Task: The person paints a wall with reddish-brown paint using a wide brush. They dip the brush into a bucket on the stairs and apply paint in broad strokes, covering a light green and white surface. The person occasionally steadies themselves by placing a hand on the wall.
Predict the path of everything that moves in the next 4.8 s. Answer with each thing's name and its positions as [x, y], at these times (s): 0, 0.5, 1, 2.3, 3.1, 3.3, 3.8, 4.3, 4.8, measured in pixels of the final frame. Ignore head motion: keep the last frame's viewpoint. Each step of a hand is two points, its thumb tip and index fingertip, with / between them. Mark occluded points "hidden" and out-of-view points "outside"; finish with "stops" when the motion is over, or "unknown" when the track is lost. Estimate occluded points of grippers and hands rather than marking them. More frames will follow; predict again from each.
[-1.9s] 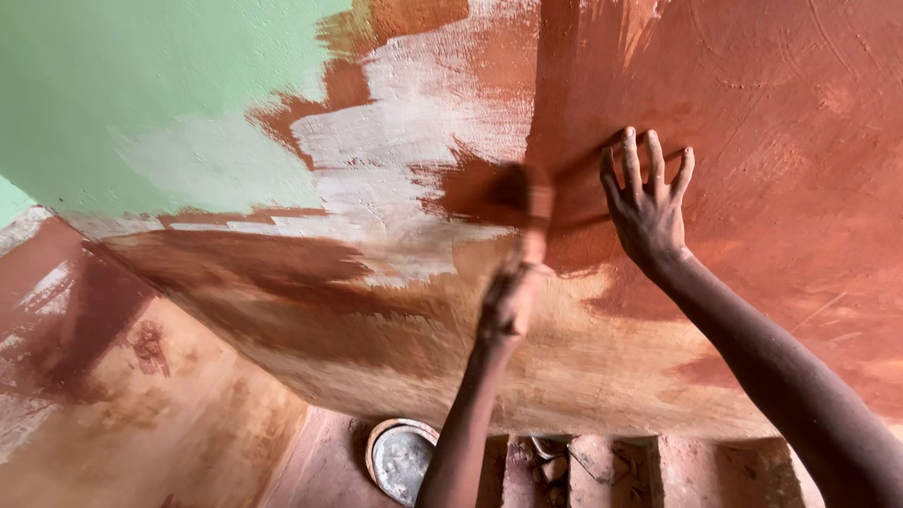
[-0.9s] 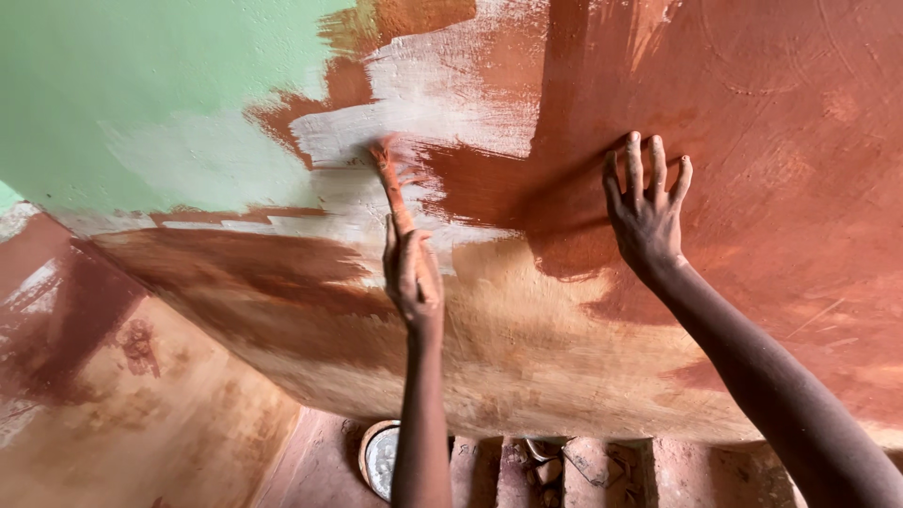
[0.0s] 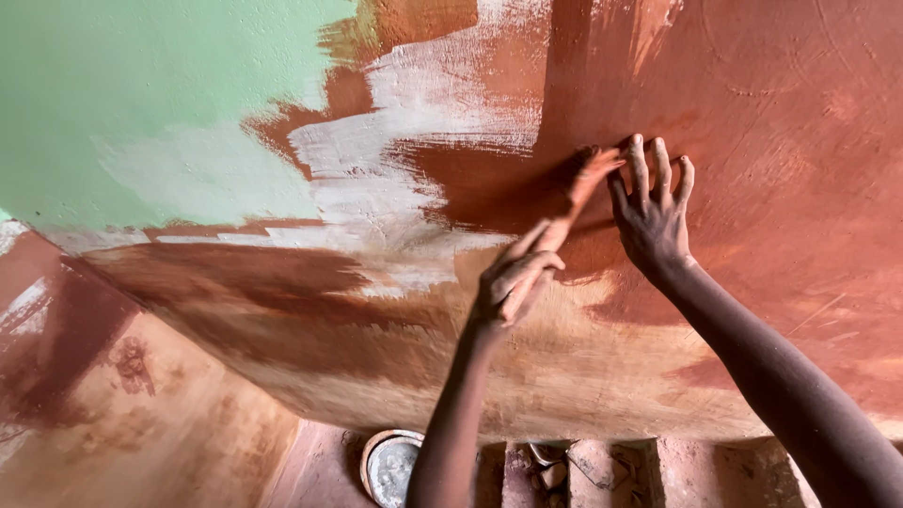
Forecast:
wide paintbrush with wooden handle: [564, 219] [542, 201] [464, 196] [518, 173] [419, 177] [587, 189] [491, 169] [443, 134] [459, 126]
left hand: [546, 267]/[550, 259] [527, 266]/[532, 239] [474, 256]/[475, 225] [514, 225]/[517, 210] [464, 216]/[463, 187] [562, 241]/[571, 208] [501, 233]/[508, 193] [468, 173]/[469, 160] [477, 160]/[480, 147]
right hand: [626, 209]/[619, 171] [631, 210]/[617, 163] [630, 209]/[615, 162] [645, 192]/[695, 81] [648, 185]/[701, 79] [641, 189]/[696, 83] [657, 172]/[704, 82] [645, 193]/[694, 76] [649, 196]/[697, 77]

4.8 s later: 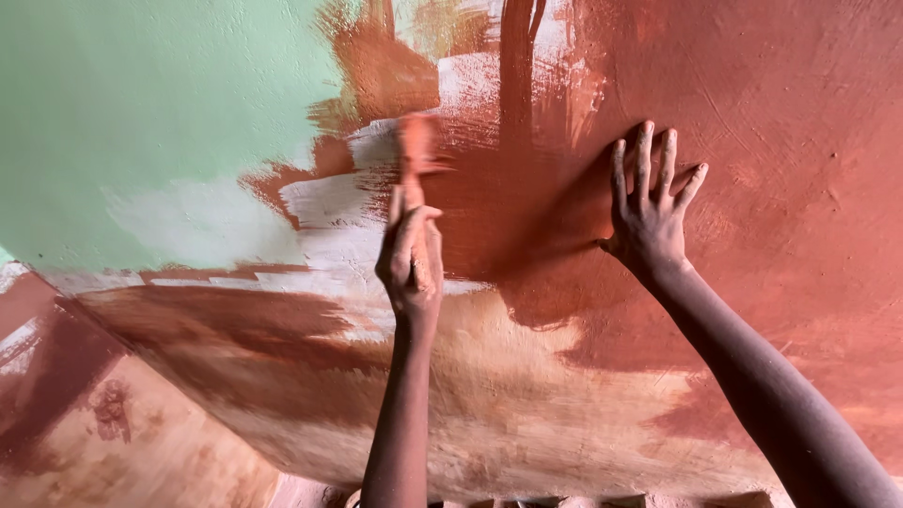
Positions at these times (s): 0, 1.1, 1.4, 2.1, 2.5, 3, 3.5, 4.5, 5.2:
wide paintbrush with wooden handle: [412, 188] [473, 176] [467, 181] [519, 145] [492, 153] [396, 128] [386, 131] [558, 220] [526, 202]
left hand: [428, 216]/[431, 205] [470, 220]/[474, 206] [468, 221]/[471, 203] [499, 144]/[521, 158] [514, 179]/[514, 160] [430, 148]/[430, 130] [390, 148]/[406, 140] [534, 229]/[557, 221] [494, 185]/[507, 173]
right hand: [594, 244]/[621, 145] [594, 244]/[618, 146] [593, 244]/[617, 147] [585, 221]/[623, 127] [605, 128]/[657, 67] [615, 120]/[648, 74] [619, 118]/[651, 63] [611, 138]/[656, 65] [609, 152]/[643, 57]

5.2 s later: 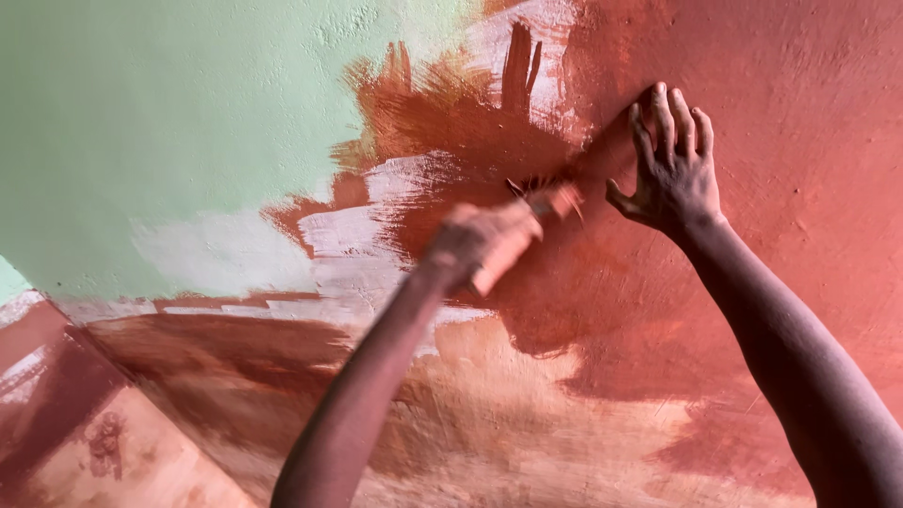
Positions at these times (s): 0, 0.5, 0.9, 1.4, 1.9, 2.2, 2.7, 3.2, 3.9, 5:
wide paintbrush with wooden handle: [532, 226] [546, 245] [445, 111] [470, 109] [530, 178] [480, 109] [482, 71] [465, 49] [529, 93] [534, 61]
left hand: [504, 210]/[515, 199] [512, 220]/[519, 210] [454, 144]/[451, 118] [453, 127]/[469, 110] [519, 187]/[534, 177] [473, 130]/[484, 116] [477, 116]/[488, 81] [469, 62]/[471, 32] [530, 145]/[539, 141] [528, 96]/[543, 77]
right hand: [607, 184]/[636, 102] [611, 190]/[638, 107] [606, 182]/[648, 107] [610, 194]/[647, 106] [604, 201]/[647, 109] [600, 198]/[645, 109] [598, 211]/[645, 110] [596, 211]/[645, 111] [593, 220]/[648, 118] [592, 219]/[651, 118]

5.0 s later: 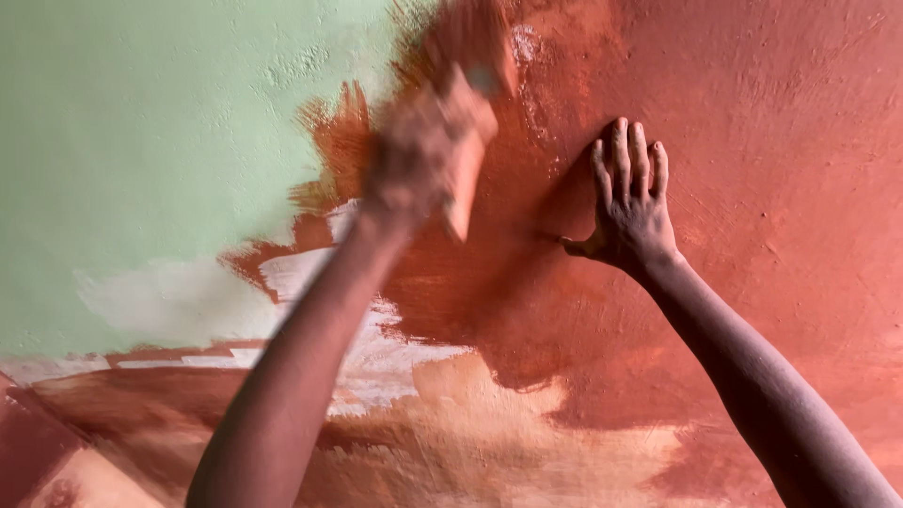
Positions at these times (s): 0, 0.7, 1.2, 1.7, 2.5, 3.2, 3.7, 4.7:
wide paintbrush with wooden handle: [477, 99] [514, 224] [507, 128] [513, 62] [528, 210] [530, 168] [535, 214] [548, 311]
left hand: [476, 133]/[488, 114] [521, 204]/[535, 204] [515, 141]/[526, 133] [488, 93]/[518, 74] [523, 209]/[536, 202] [508, 170]/[532, 165] [520, 229]/[533, 222] [535, 340]/[547, 324]
right hand: [559, 245]/[602, 143] [558, 246]/[602, 145] [558, 244]/[599, 144] [559, 248]/[601, 145] [563, 253]/[599, 147] [560, 252]/[597, 150] [557, 256]/[591, 153] [513, 462]/[566, 377]

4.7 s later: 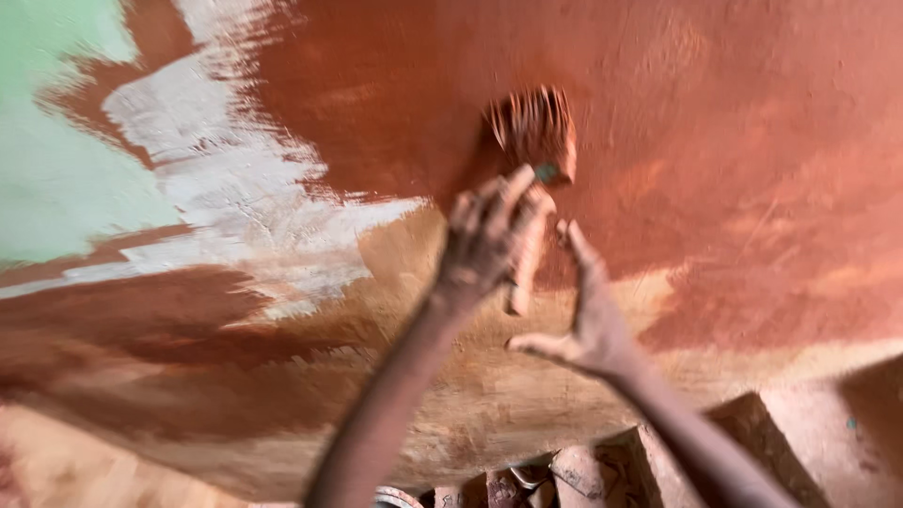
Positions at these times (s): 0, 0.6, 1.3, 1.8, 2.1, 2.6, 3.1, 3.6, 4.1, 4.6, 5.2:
wide paintbrush with wooden handle: [538, 183] [615, 305] [655, 357] [663, 344] [541, 373] [528, 381] [572, 347] [598, 297] [621, 196] [551, 174] [578, 96]
left hand: [523, 224]/[539, 198] [491, 306]/[478, 264] [475, 296]/[470, 265] [472, 299]/[463, 270] [471, 300]/[464, 272] [471, 300]/[464, 273] [467, 301]/[460, 274] [468, 302]/[460, 274] [467, 299]/[460, 271] [472, 309]/[461, 281] [408, 270]/[348, 201]
right hand: [520, 356]/[580, 237] [622, 320]/[638, 304] [623, 359]/[634, 344] [626, 354]/[630, 342] [567, 371]/[572, 355] [534, 403]/[532, 380] [567, 362]/[570, 343] [591, 317]/[590, 302] [610, 211]/[618, 178] [509, 245]/[475, 208] [521, 191]/[522, 170]

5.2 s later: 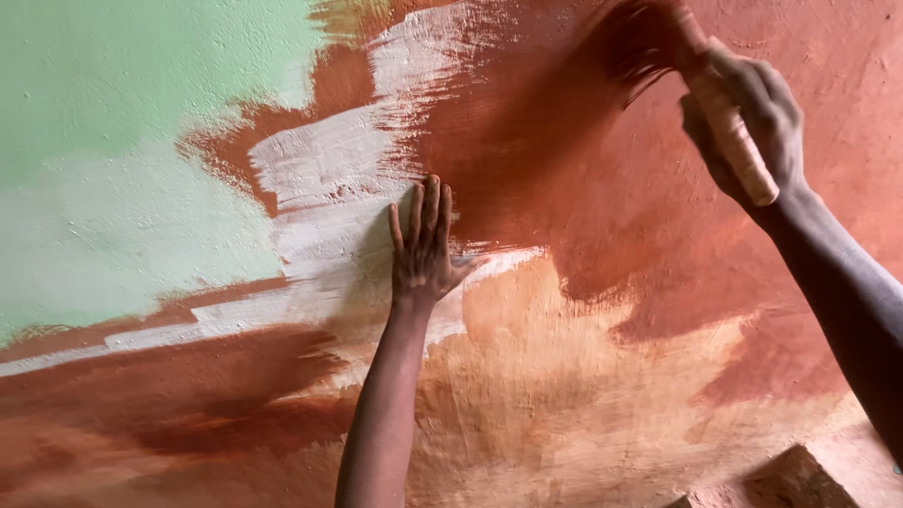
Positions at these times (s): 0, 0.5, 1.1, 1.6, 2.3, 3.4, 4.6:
wide paintbrush with wooden handle: [698, 71] [687, 82] [679, 65] [592, 168] [631, 64] [681, 119] [609, 296]
left hand: [491, 264]/[443, 189] [492, 269]/[445, 194] [493, 278]/[450, 196] [485, 283]/[453, 192] [488, 291]/[452, 198] [484, 285]/[453, 198] [552, 201]/[540, 152]
right hand: [637, 163]/[626, 149] [653, 158]/[629, 106] [644, 94]/[639, 46] [590, 167]/[557, 129] [596, 77]/[592, 36] [801, 149]/[798, 134] [629, 312]/[619, 278]

